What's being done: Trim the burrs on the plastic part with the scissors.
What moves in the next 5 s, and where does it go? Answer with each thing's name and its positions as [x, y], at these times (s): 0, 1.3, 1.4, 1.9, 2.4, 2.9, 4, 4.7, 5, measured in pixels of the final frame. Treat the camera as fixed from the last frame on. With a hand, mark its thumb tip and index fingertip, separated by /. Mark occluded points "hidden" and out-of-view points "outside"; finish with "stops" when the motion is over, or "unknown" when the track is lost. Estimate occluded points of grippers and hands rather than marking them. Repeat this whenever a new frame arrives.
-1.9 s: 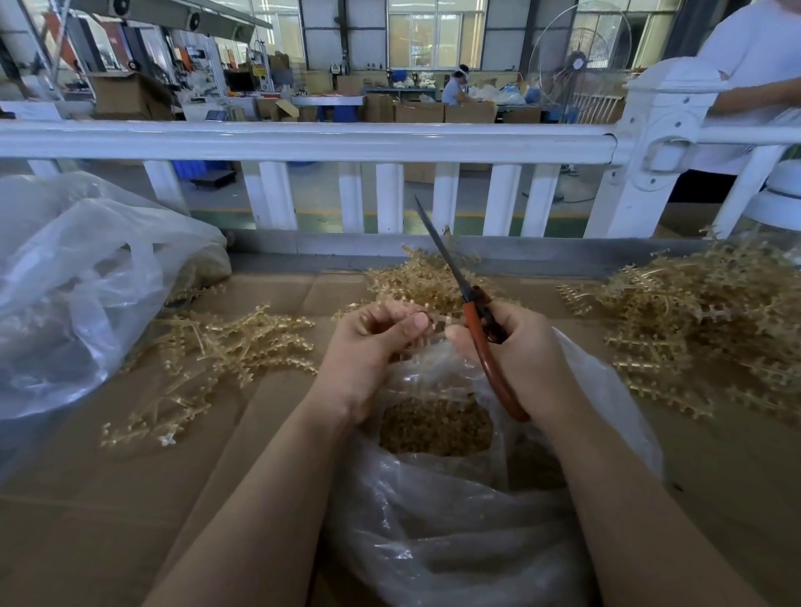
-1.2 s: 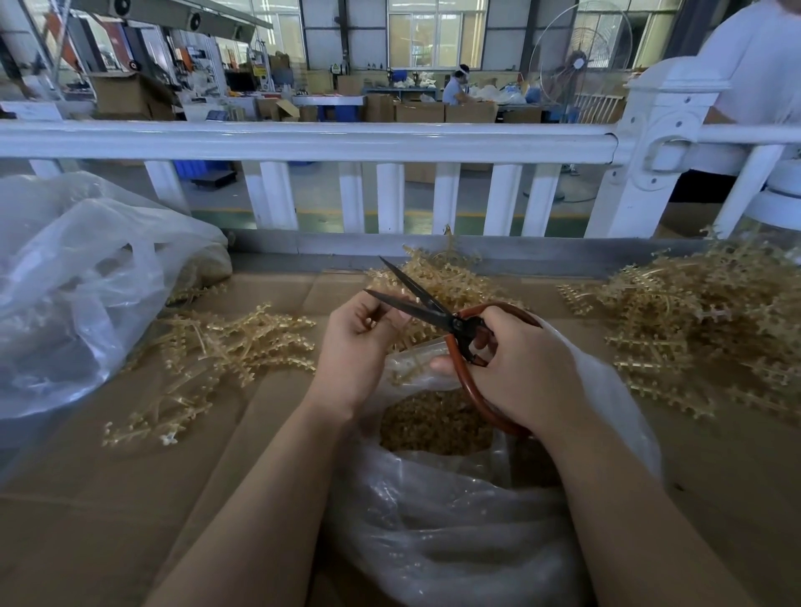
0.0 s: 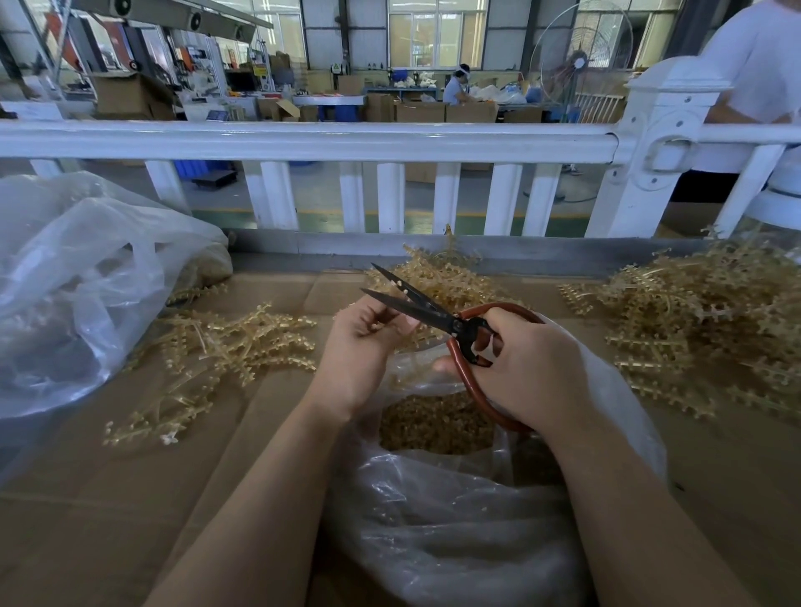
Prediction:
left hand: [407, 320]/[422, 312] [414, 320]/[424, 316] [409, 313]/[417, 312] [402, 299]/[415, 298] [414, 313]/[421, 315] [415, 314]/[422, 309] [410, 313]/[421, 317] stops

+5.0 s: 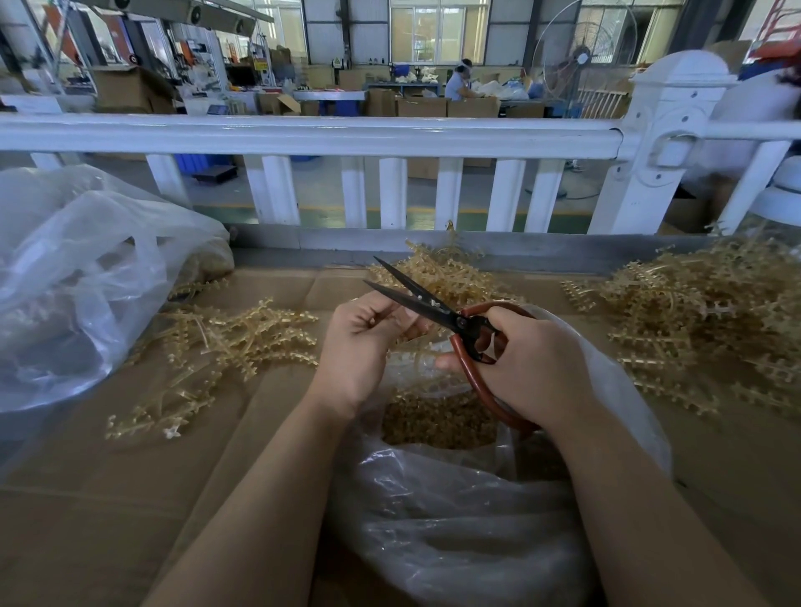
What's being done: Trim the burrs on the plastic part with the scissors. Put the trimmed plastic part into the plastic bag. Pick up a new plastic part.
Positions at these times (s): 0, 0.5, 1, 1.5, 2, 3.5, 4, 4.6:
red-handled scissors: [462, 325] [462, 325] [460, 327] [466, 313] [491, 297] [485, 296] [481, 298] [491, 293]
gold plastic sprig: [419, 332] [419, 332] [418, 333] [420, 330] [436, 317] stops
left hand: [413, 310]/[426, 320] [410, 315]/[426, 327] [406, 315]/[425, 324] [407, 302]/[422, 309] [428, 301]/[410, 282] [456, 346]/[440, 331] [447, 341]/[445, 336] [450, 349]/[445, 337]
right hand: [437, 347]/[473, 342] [438, 342]/[469, 332] [436, 342]/[467, 334] [438, 341]/[471, 346] [460, 321]/[467, 328] [452, 334]/[456, 333] [447, 334]/[463, 331] [458, 320]/[466, 331]

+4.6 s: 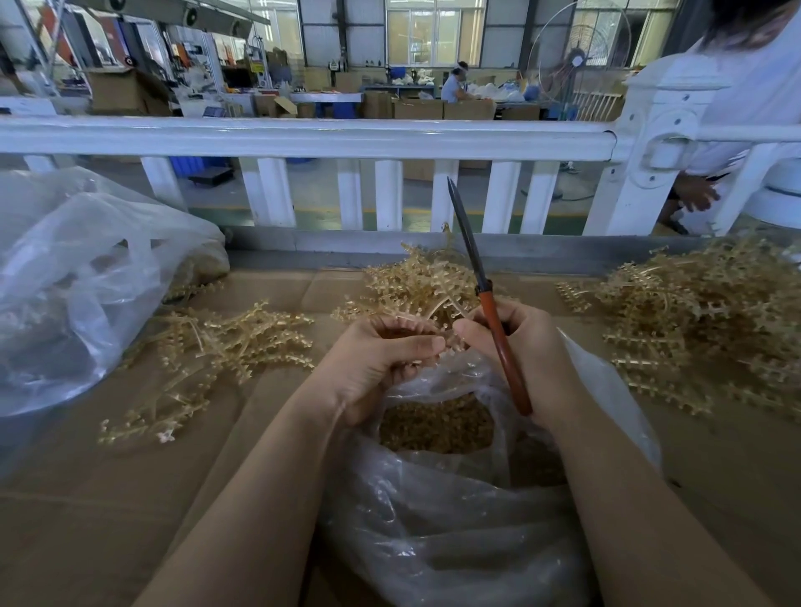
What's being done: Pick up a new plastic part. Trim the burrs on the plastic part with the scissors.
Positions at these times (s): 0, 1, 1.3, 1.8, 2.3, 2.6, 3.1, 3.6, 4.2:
red-handled scissors: [486, 294] [455, 323] [455, 325] [454, 326] [455, 325] [454, 327] stops
gold plastic sprig: [428, 315] [371, 291] [369, 291] [370, 290] [373, 290] [372, 291] [374, 293] [378, 307] [378, 309]
left hand: [445, 351]/[440, 338] [400, 307]/[394, 302] [402, 311]/[394, 301] [403, 305]/[398, 297] [403, 312]/[404, 303] [402, 313]/[403, 303] [400, 316]/[401, 310] [407, 330]/[407, 324] [407, 331]/[405, 322]
right hand: [453, 322]/[461, 332] [427, 351]/[453, 330] [426, 353]/[453, 329] [425, 351]/[456, 334] [425, 353]/[460, 337] [431, 355]/[458, 345] [430, 356]/[464, 346] [424, 355]/[465, 347] [429, 362]/[464, 352]

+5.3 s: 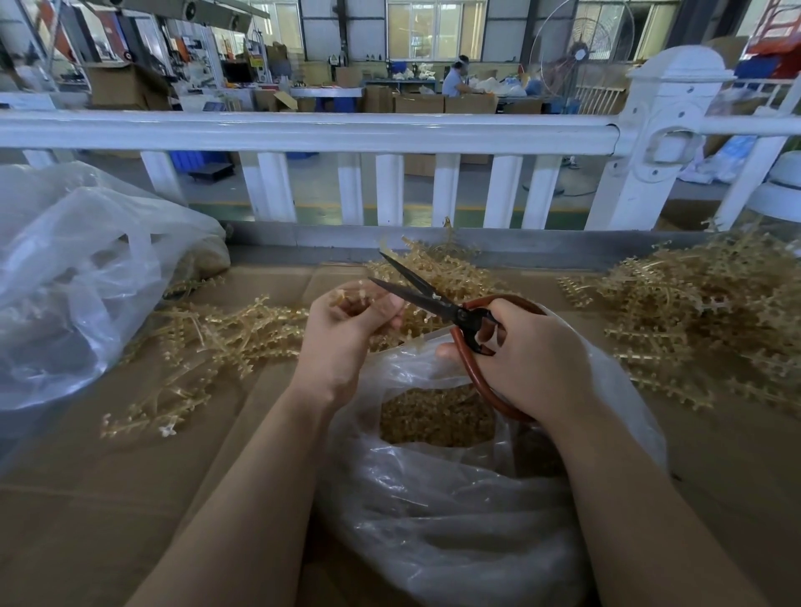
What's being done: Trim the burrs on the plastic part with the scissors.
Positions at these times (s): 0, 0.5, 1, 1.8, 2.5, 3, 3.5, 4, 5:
gold plastic sprig: [387, 299] [385, 300] [386, 299] [390, 296] [394, 314] [392, 313] [394, 312] [398, 309] [402, 311]
left hand: [401, 301]/[398, 304] [399, 300]/[402, 312] [400, 298]/[402, 309] [402, 298]/[400, 313] [406, 312]/[413, 314] [402, 306]/[405, 311] [401, 310]/[411, 313] [394, 305]/[401, 301] [404, 307]/[405, 311]

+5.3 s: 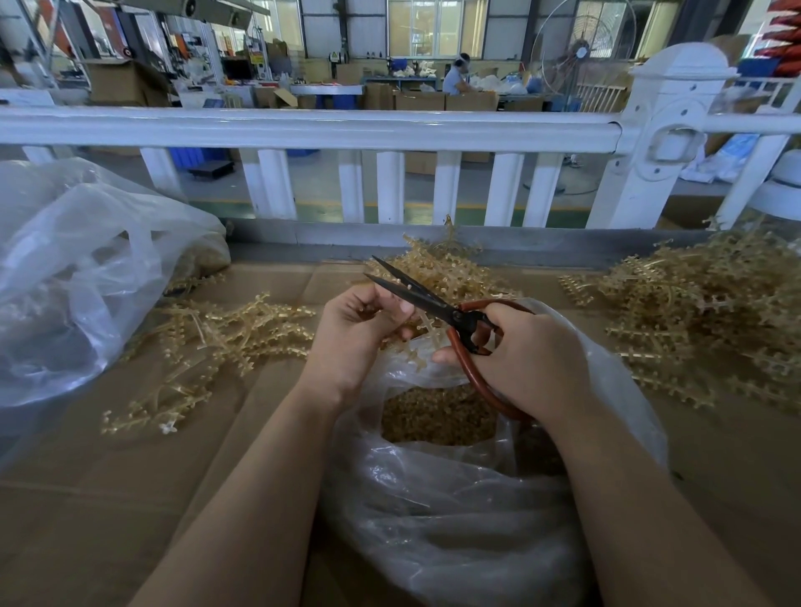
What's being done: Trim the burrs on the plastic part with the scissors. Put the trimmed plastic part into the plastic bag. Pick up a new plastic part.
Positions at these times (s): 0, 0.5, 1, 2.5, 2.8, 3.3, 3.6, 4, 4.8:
red-handled scissors: [461, 320] [463, 317] [463, 318] [501, 277] [499, 277] [487, 285] [474, 295] [460, 313] [459, 316]
gold plastic sprig: [408, 310] [410, 306] [410, 305] [443, 284] [442, 285] [435, 279] [419, 284] [404, 271] [401, 267]
left hand: [410, 309]/[412, 311] [400, 296]/[407, 296] [416, 298]/[424, 287] [434, 298]/[416, 304] [453, 328]/[446, 342] [426, 315]/[432, 332] [409, 291]/[422, 310] [395, 289]/[409, 299] [401, 294]/[409, 303]
right hand: [435, 343]/[467, 336] [437, 345]/[466, 332] [437, 347]/[473, 341] [467, 303]/[476, 323] [466, 300]/[476, 326] [457, 308]/[466, 316] [443, 319]/[463, 320] [433, 343]/[459, 320] [431, 340]/[457, 320]

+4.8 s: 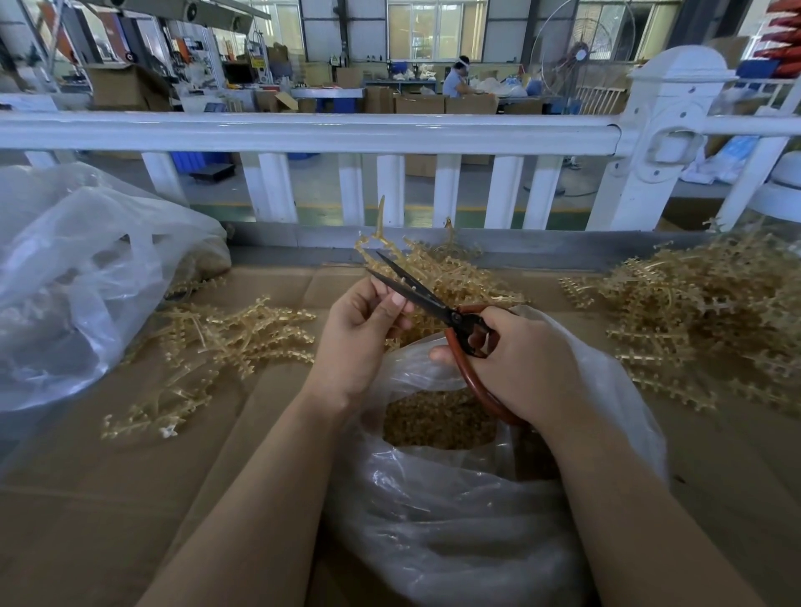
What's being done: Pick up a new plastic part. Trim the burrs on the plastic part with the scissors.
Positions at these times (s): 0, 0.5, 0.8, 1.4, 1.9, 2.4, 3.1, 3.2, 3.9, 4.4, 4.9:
red-handled scissors: [457, 320] [457, 317] [459, 317] [459, 317] [465, 305] [468, 301] [455, 317] stops
gold plastic sprig: [399, 272] [400, 272] [403, 271] [404, 274] [409, 296] [417, 292] [402, 273] [402, 273] [405, 268] stops
left hand: [399, 298]/[407, 307] [398, 297]/[404, 307] [403, 302]/[407, 309] [406, 302]/[412, 308] [439, 334]/[436, 326] [438, 319]/[433, 328] [399, 302]/[407, 302] [399, 303]/[408, 301] [397, 300]/[401, 303] [400, 296]/[397, 309] [404, 295]/[404, 307]
right hand: [429, 345]/[455, 324] [431, 344]/[456, 319] [431, 346]/[468, 331] [431, 340]/[467, 332] [445, 326]/[456, 333] [447, 320]/[456, 326] [428, 347]/[460, 331] [428, 347]/[459, 328] [428, 340]/[464, 324] [432, 341]/[479, 341] [430, 342]/[467, 333]

